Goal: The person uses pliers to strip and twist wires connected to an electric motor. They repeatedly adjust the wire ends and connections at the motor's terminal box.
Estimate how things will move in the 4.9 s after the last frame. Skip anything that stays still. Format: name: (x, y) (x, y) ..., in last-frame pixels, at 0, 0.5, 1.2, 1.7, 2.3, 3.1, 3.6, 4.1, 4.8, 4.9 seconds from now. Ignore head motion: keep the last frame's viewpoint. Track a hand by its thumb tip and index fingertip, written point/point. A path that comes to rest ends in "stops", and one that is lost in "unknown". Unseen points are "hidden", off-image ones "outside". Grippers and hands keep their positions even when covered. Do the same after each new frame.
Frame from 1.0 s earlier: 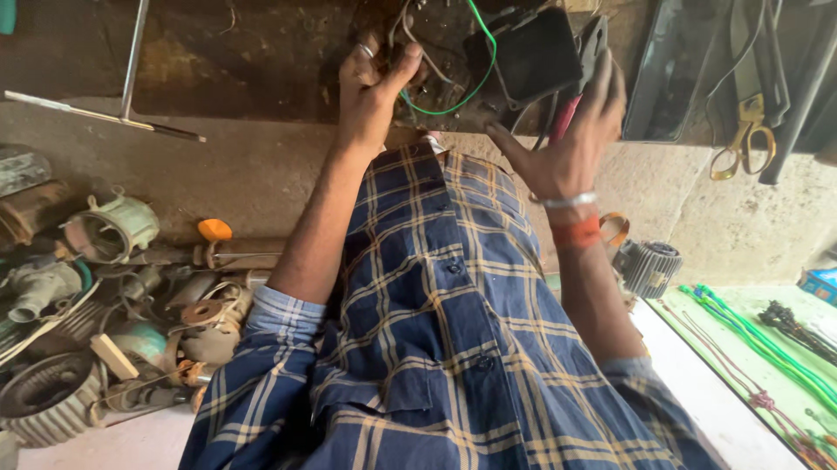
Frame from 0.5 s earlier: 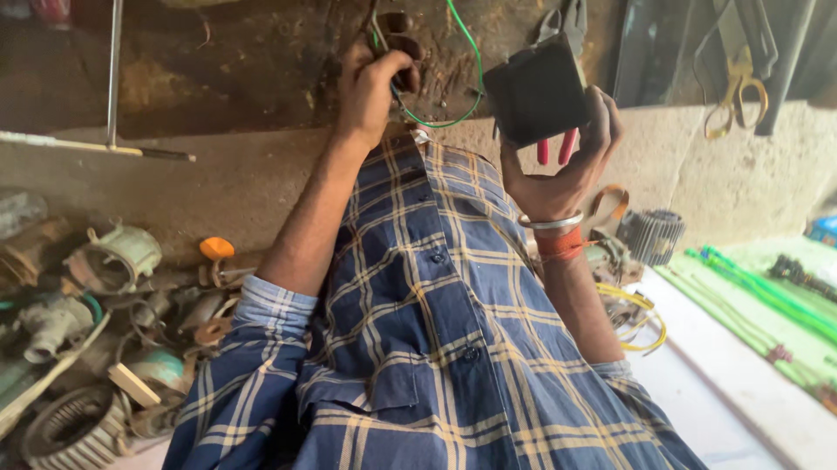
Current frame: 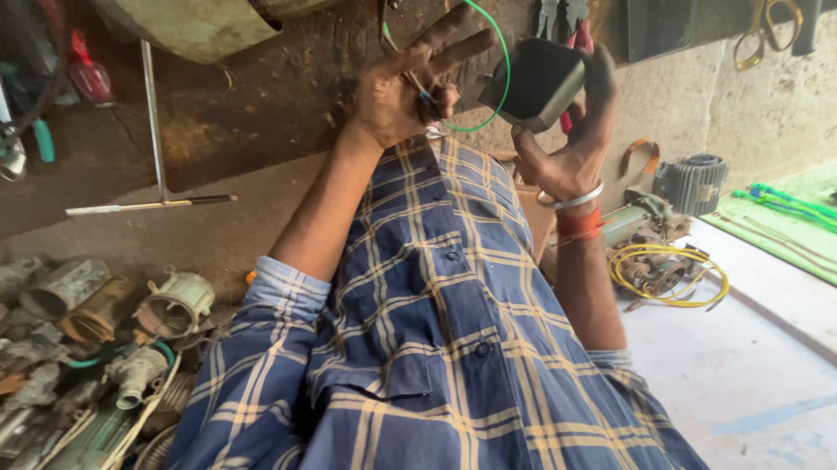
black square terminal box cover: (536, 84) (535, 11) (499, 8) stops
green wire loop: (505, 81) (466, 64) (473, 64) (451, 52) (458, 55) (444, 103) (415, 79) (432, 54) (449, 72) (460, 80)
grey-brown motor lead wires: (403, 63) (399, 39) (384, 33) (395, 70) (385, 86) (381, 90) (400, 66) (384, 79) (366, 14) (366, 14)
left hand: (419, 51)/(465, 3) (394, 49)/(386, 14) (386, 28)/(368, 8) (387, 27)/(369, 3) (377, 22)/(359, 8) (379, 25)/(374, 39) (414, 17)/(402, 16) (414, 17)/(399, 31) (429, 76)/(463, 42) (429, 52)/(457, 34)
right hand: (521, 127)/(595, 49) (515, 59)/outside (467, 91)/(514, 15) (442, 113)/(476, 38) (605, 33)/outside (474, 31)/outside (413, 64)/(402, 46) (417, 72)/(414, 82) (491, 89)/(468, 118) (489, 93)/(462, 117)

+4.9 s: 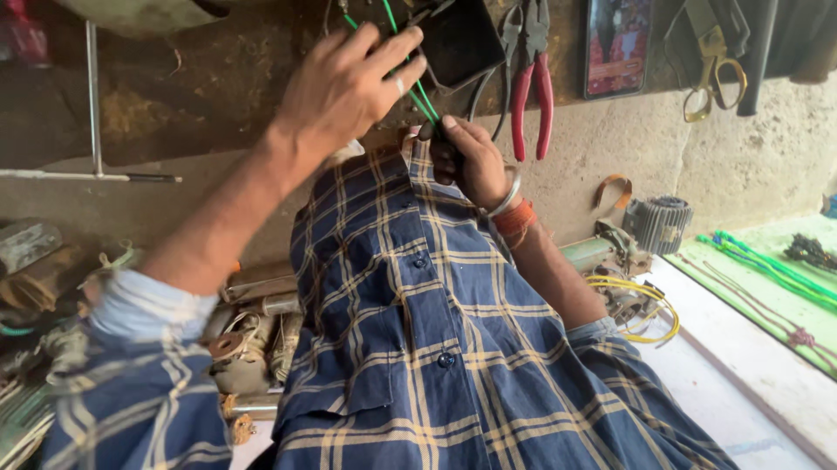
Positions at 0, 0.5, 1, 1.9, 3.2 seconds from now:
green wire loop: (421, 98) (414, 81) (417, 89) (434, 110) (360, 40)
dark-handled cutting pliers: (505, 63) (505, 63) (505, 63) (503, 52) (423, 138)
left hand: (391, 66)/(420, 53) (360, 48)/(366, 31) (371, 60)/(389, 39) (429, 116)/(423, 109) (418, 106)/(430, 89)
right hand: (450, 115)/(422, 134) (453, 110)/(439, 109) (458, 125)/(443, 129) (462, 111)/(490, 83) (417, 206)/(405, 160)

